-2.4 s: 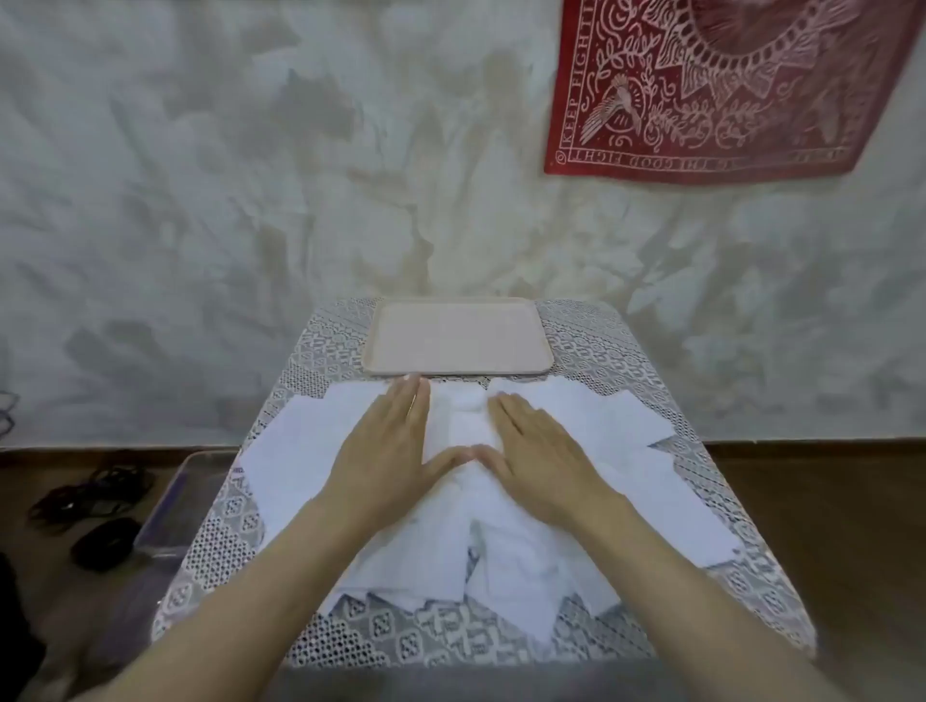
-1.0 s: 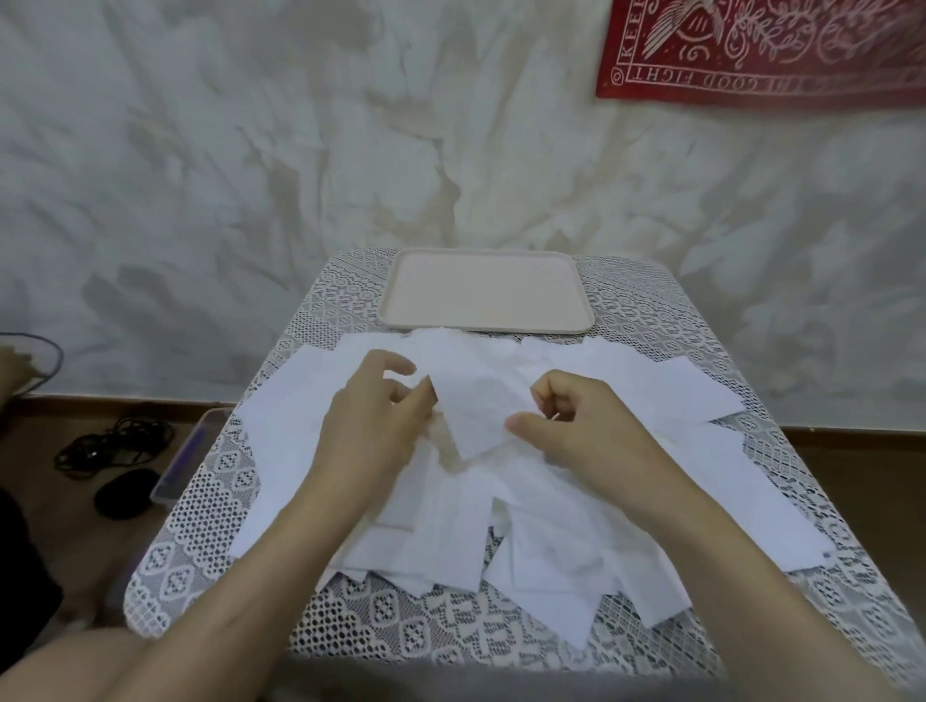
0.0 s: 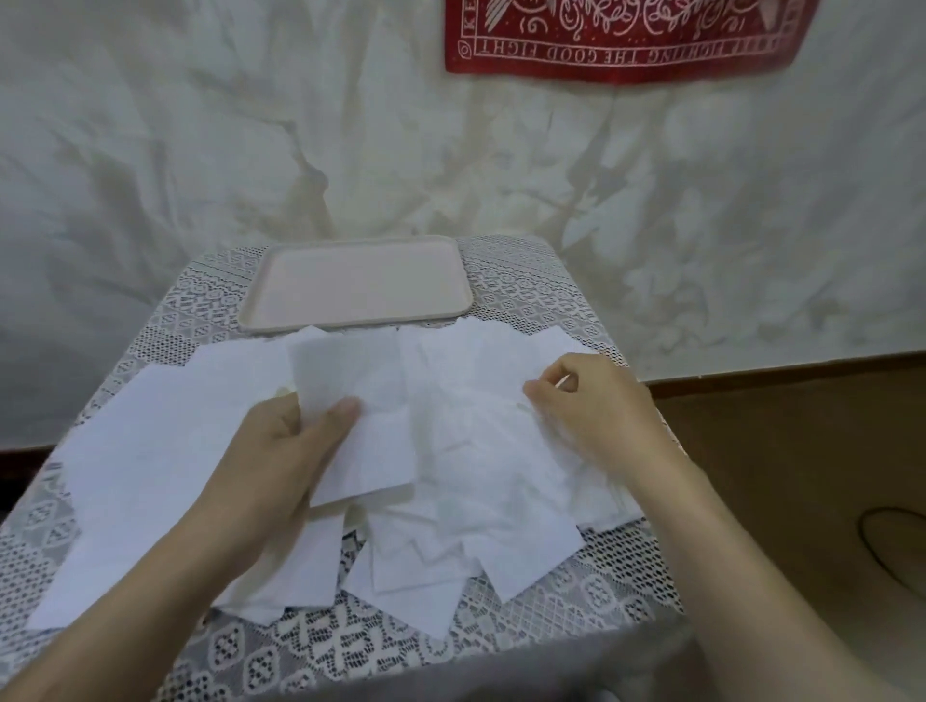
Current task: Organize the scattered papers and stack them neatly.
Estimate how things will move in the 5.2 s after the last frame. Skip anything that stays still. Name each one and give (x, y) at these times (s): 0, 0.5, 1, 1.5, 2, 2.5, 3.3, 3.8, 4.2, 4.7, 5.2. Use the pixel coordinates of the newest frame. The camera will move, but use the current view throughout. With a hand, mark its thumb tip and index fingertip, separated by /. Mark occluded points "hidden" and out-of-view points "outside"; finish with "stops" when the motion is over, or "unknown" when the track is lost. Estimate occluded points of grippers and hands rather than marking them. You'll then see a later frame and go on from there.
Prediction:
stack of white paper sheets: (356, 417) (364, 420) (332, 417) (334, 405) (327, 395) (323, 401) (331, 416) (354, 428) stops
small bunch of white paper sheets: hidden hidden hidden (509, 374) (508, 349) (495, 332) (391, 401) (387, 423) hidden hidden hidden
left hand: (354, 399)/(372, 431) (365, 405)/(374, 440) (327, 400)/(339, 431) (324, 388)/(347, 400) (320, 378)/(347, 382) (313, 382)/(341, 387) (282, 379)/(335, 384) (308, 388)/(351, 389) (312, 395)/(361, 408) (331, 399)/(362, 406) (338, 410)/(375, 418)
right hand: (529, 385)/(544, 400) (512, 363)/(527, 376) (456, 382)/(447, 379) (514, 355)/(541, 382) (516, 349)/(509, 350) (506, 323)/(499, 318) (391, 372)/(387, 367) (371, 394)/(389, 397) (369, 395)/(399, 416) (527, 419)/(532, 397) (541, 400)/(560, 392)

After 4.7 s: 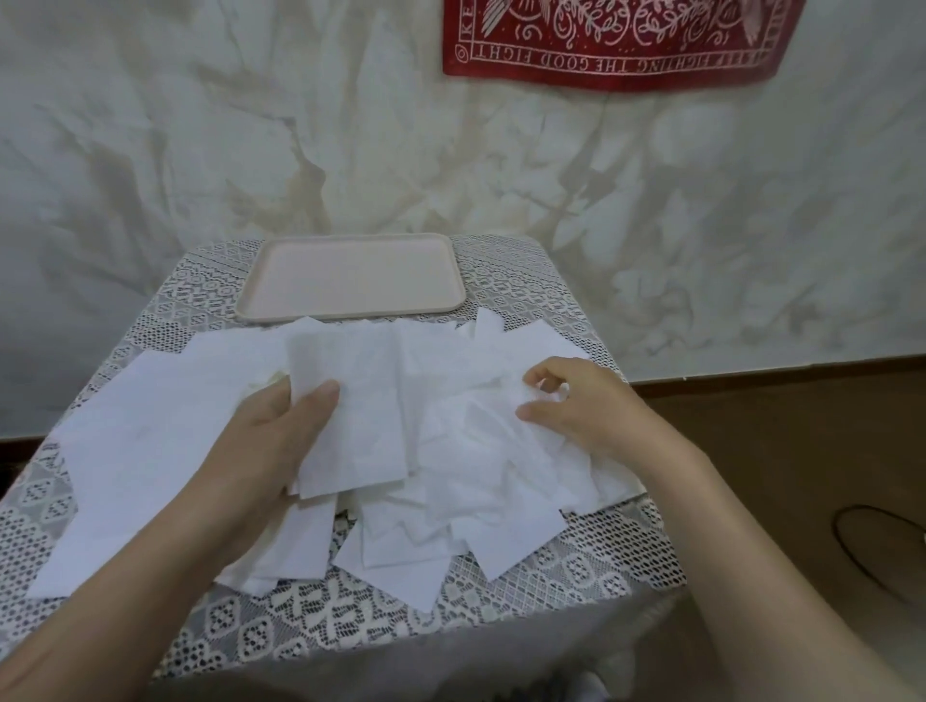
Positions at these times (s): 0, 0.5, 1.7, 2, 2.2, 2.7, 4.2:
small bunch of white paper sheets: hidden (534, 413) (484, 364) (564, 415) (547, 422) (546, 425) (407, 428)
right hand: (516, 407)/(521, 387) (530, 388)/(548, 382) (475, 341)/(486, 352) (549, 382)/(544, 391) (523, 405)/(539, 404) (519, 392)/(520, 392) (419, 374)/(411, 379)

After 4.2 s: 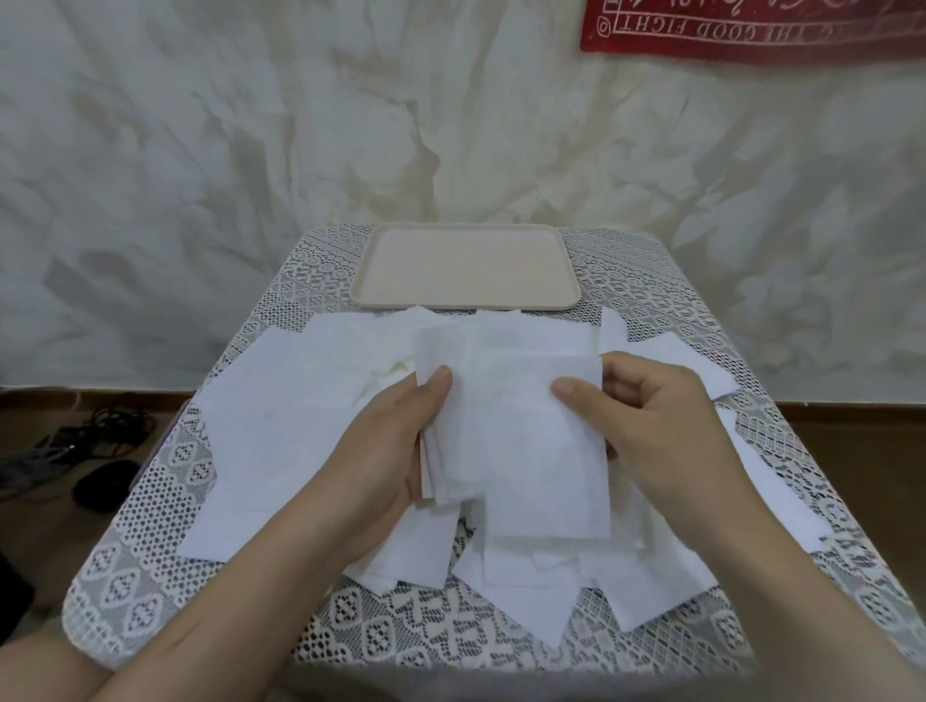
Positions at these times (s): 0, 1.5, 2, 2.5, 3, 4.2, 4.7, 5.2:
stack of white paper sheets: (460, 414) (495, 429) (510, 430) (508, 427) (442, 386) (423, 403) stops
fanned bunch of white paper sheets: hidden hidden hidden hidden hidden (542, 380) (548, 385) (601, 372)
left hand: (447, 375)/(481, 376) (473, 391)/(500, 395) (498, 404)/(512, 404) (493, 405)/(512, 400) (424, 369)/(439, 352) (404, 383)/(419, 367) stops
right hand: (561, 384)/(552, 389) (508, 383)/(537, 388) (634, 390)/(633, 396) (640, 387)/(654, 383) (588, 376)/(571, 373) (563, 387)/(591, 395) (561, 381)/(593, 399) (620, 366)/(611, 356)

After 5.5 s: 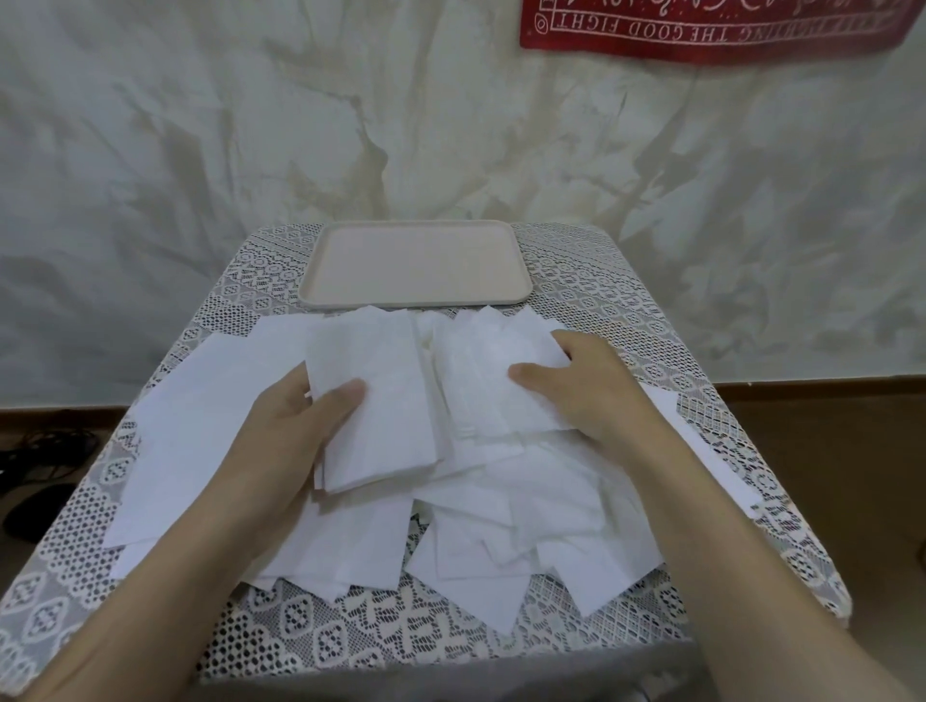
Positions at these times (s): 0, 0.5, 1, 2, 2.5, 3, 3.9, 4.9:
fanned bunch of white paper sheets: (503, 376) (537, 370) (537, 386) (537, 373) (496, 381) (503, 380) (531, 366) (495, 330)
left hand: (352, 385)/(369, 367) (351, 385)/(369, 366) (356, 393)/(372, 373) (353, 390)/(367, 363) (353, 392)/(368, 362) (354, 392)/(368, 367) (354, 385)/(369, 361) (328, 359)/(362, 349)
right hand: (508, 367)/(531, 377) (544, 357)/(538, 365) (540, 360)/(549, 371) (542, 350)/(548, 359) (519, 380)/(535, 393) (529, 382)/(549, 397) (542, 351)/(533, 363) (490, 316)/(477, 317)

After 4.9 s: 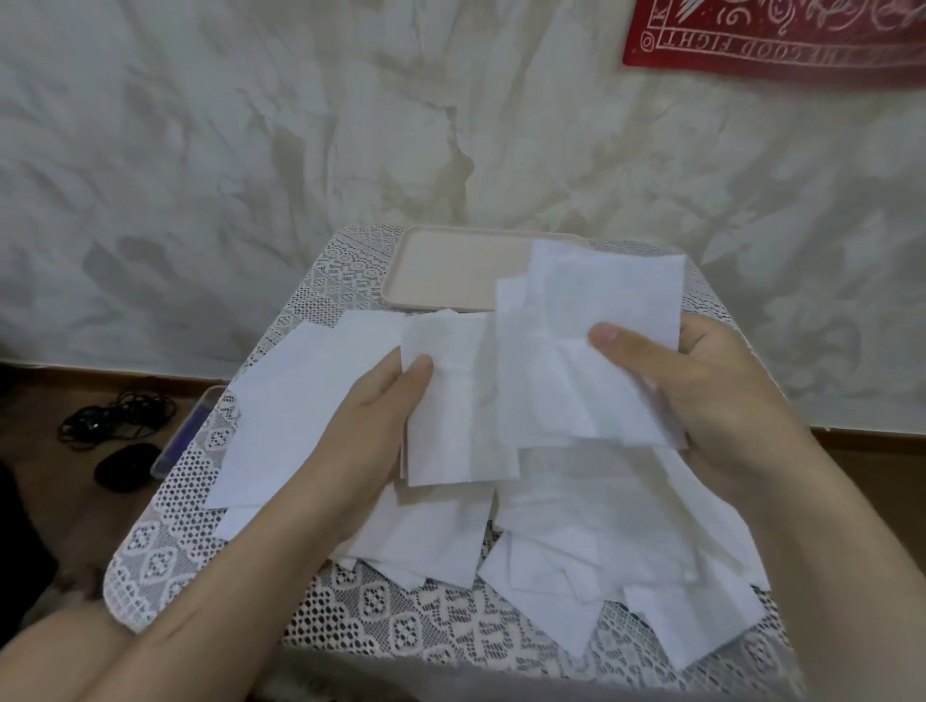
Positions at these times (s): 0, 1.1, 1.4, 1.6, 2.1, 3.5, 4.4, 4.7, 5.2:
stack of white paper sheets: (457, 400) (469, 413) (469, 414) (472, 415) (485, 413) (530, 430) (491, 390) (491, 394) (485, 397)
fanned bunch of white paper sheets: (596, 347) (532, 407) (525, 408) (511, 411) hidden hidden hidden hidden hidden
left hand: (423, 359)/(454, 352) (443, 379)/(472, 370) (443, 373)/(473, 366) (447, 373)/(478, 362) (432, 365)/(464, 357) (519, 415)/(532, 401) (482, 377)/(497, 359) (480, 380)/(495, 364) (473, 385)/(488, 369)
right hand: (594, 334)/(577, 333) (526, 379)/(528, 385) (526, 384)/(555, 399) (512, 382)/(546, 402) (521, 384)/(539, 400) (709, 462)/(724, 431) (661, 379)/(694, 403) (671, 402)/(710, 427) (685, 380)/(691, 390)

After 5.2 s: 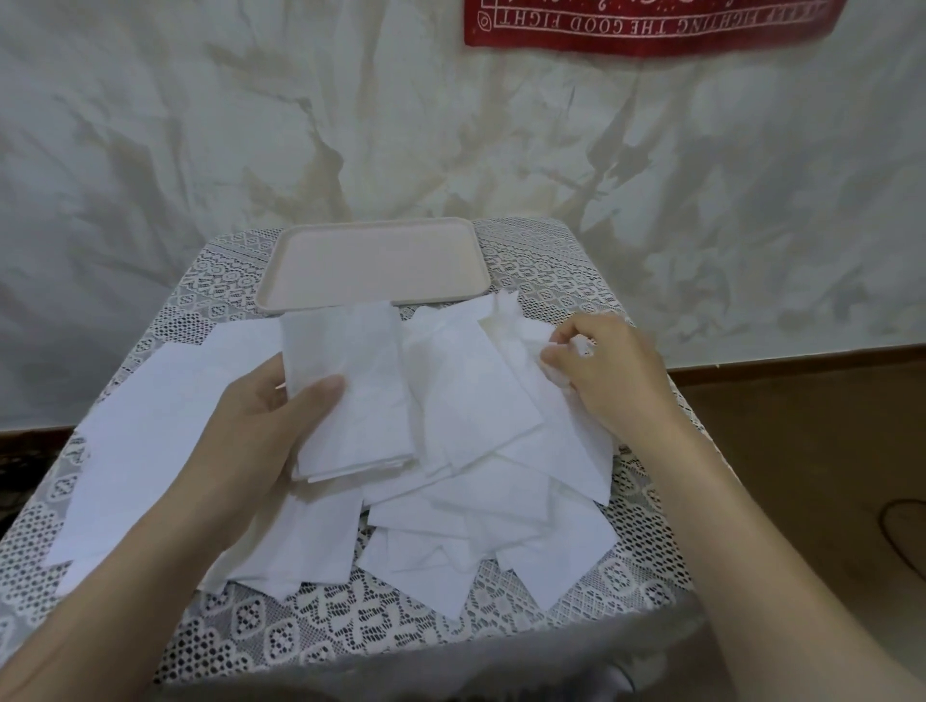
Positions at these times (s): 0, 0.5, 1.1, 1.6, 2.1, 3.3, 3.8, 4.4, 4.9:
stack of white paper sheets: (349, 391) (351, 397) (311, 391) (315, 397) (320, 398) (335, 399) stops
bunch of white paper sheets: hidden (549, 361) (455, 385) (464, 390) (462, 392) (502, 388) (521, 368) (471, 388) (471, 386)
left hand: (333, 381)/(349, 363) (334, 385)/(353, 368) (288, 374)/(308, 352) (294, 384)/(316, 363) (297, 386)/(317, 364) (312, 384)/(329, 363) stops
right hand: (548, 343)/(553, 351) (564, 351)/(571, 362) (456, 369)/(474, 350) (467, 363)/(493, 372) (472, 386)/(518, 389) (515, 364)/(526, 359) (529, 351)/(520, 353) (478, 390)/(495, 393) (495, 377)/(500, 392)

